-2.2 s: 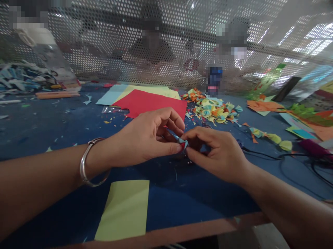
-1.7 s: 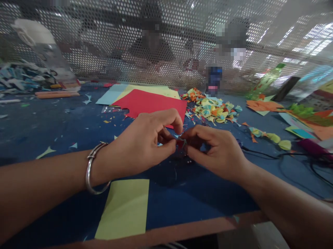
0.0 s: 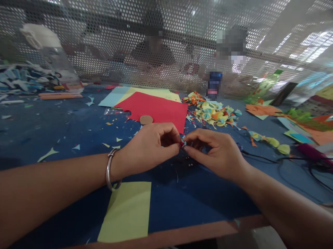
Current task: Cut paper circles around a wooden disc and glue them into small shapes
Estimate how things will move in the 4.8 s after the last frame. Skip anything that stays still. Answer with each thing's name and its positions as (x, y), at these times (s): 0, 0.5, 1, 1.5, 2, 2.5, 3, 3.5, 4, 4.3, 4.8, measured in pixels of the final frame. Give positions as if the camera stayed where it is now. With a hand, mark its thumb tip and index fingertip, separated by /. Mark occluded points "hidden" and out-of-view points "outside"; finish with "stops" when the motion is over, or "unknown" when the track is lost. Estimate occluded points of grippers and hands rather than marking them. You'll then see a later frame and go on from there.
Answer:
small blue and red paper bow: (183, 143) (183, 146) (183, 143) (183, 148) (182, 149) (180, 152) (181, 151) (174, 136) (173, 124) (175, 128) (175, 130)
dark blue hot glue gun: hidden hidden hidden hidden (223, 142) (223, 142) (223, 142) (223, 142) (224, 143) (221, 144) (234, 133)
left hand: (179, 147)/(179, 146) (176, 150)/(178, 151) (178, 146)/(178, 146) (180, 153)/(179, 152) (176, 153)/(177, 153) (172, 157)/(176, 157) (174, 155)/(176, 155) (173, 134)/(170, 134) (171, 123)/(169, 122) (174, 128)/(170, 127) (172, 130)/(170, 131)
right hand: (187, 148)/(184, 148) (186, 149)/(185, 151) (188, 148)/(184, 150) (187, 151)/(184, 153) (187, 152)/(183, 154) (185, 155)/(182, 159) (187, 152)/(182, 157) (217, 134)/(207, 132) (228, 147)/(219, 137) (225, 145)/(218, 141) (220, 141)/(223, 140)

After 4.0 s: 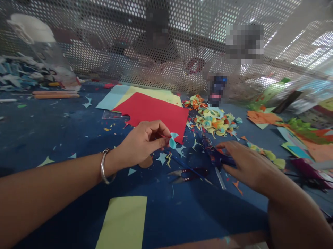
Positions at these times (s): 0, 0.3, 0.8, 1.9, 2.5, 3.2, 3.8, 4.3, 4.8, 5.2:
small blue and red paper bow: (172, 140) (174, 145) (174, 147) (178, 155) (178, 155) (178, 156) (166, 133) stops
dark blue hot glue gun: (221, 158) (219, 158) (233, 155) (226, 175) (226, 175) (219, 161) (216, 153) hidden hidden hidden
left hand: (170, 140)/(168, 138) (172, 145)/(169, 143) (171, 146)/(168, 146) (174, 154)/(172, 155) (173, 154)/(172, 156) (173, 155)/(172, 157) (164, 135)/(163, 132) (162, 134)/(161, 131) stops
right hand: (226, 162)/(217, 151) (222, 160)/(215, 154) (218, 161)/(221, 159) (209, 185)/(219, 178) (208, 184)/(219, 180) unknown

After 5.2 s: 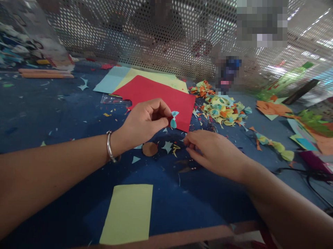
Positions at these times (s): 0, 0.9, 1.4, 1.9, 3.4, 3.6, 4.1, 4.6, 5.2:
small blue and red paper bow: (174, 120) (174, 120) (175, 121) (181, 131) (181, 131) (181, 128) (183, 131) (208, 115) hidden
tiny orange and yellow paper strip: hidden (178, 142) (178, 142) (189, 134) (188, 130) (187, 126) (188, 128) hidden hidden
left hand: (168, 122)/(170, 118) (168, 123)/(170, 119) (169, 123)/(170, 120) (178, 132)/(178, 131) (178, 133)/(175, 132) (177, 130)/(172, 130) (177, 133)/(173, 136) (176, 125)/(168, 124) (178, 129)/(170, 130)
right hand: (191, 148)/(187, 148) (185, 146)/(179, 144) (186, 141)/(183, 144) (196, 136)/(194, 138) (196, 133)/(191, 132) (192, 136)/(189, 134) (189, 138)/(188, 142) (214, 120)/(213, 125) (251, 102)/(248, 110)

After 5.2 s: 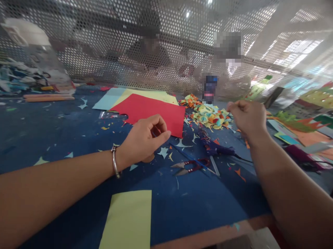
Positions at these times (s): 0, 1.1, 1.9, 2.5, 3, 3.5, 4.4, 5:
small yellow paper piece: (127, 219) (127, 219) (128, 225) (128, 229) (166, 168) (172, 165) (160, 169) (159, 173)
thin blue pen refill: (196, 160) (196, 160) (196, 160) (196, 160) (196, 160) (196, 160) (196, 141) (196, 126)
right hand: (229, 107)/(229, 113) (213, 119)/(216, 123) (222, 147)/(218, 146) unknown

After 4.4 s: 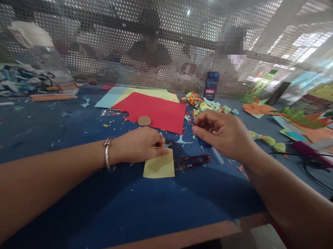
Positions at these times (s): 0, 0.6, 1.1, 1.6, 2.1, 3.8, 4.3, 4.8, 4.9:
small yellow paper piece: (160, 165) (158, 168) (163, 175) stops
thin blue pen refill: (197, 137) (194, 121) (200, 119) (197, 118) hidden hidden hidden hidden hidden
larger wooden disc: (145, 121) (145, 121) (145, 121) (147, 120) (149, 119) (174, 138) stops
left hand: (166, 150)/(151, 152) (163, 154)/(150, 157) (168, 154)/(148, 161) (163, 136)/(153, 140) (156, 124)/(153, 106) (138, 112)/(123, 96) unknown
right hand: (194, 130)/(196, 131) (193, 130)/(197, 132) (195, 130)/(199, 133) (192, 130)/(200, 137) (189, 141)/(196, 144) (180, 138)/(184, 143) stops

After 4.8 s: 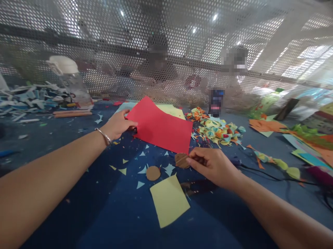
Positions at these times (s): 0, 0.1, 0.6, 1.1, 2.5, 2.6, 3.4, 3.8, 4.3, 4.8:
larger wooden disc: (182, 160) (182, 160) (181, 153) (192, 143) (186, 159) (184, 158) (185, 154) (185, 154) hidden hidden
smaller wooden disc: (153, 173) (153, 173) (153, 173) (153, 173) (153, 173) (153, 173) (153, 171) (166, 158) (172, 147) (172, 159)
red paper sheet: (160, 126) (161, 125) (172, 109) hidden (157, 119) (152, 117) (153, 119) (154, 119) (159, 123) (145, 114)
right hand: (188, 160)/(191, 167) (188, 160)/(193, 166) (188, 152)/(189, 158) (197, 142)/(200, 150) (190, 155)/(194, 159) (189, 154)/(193, 155) (154, 177)/(156, 170) (171, 159)/(171, 158) (176, 145)/(176, 145) (179, 156)/(177, 155)

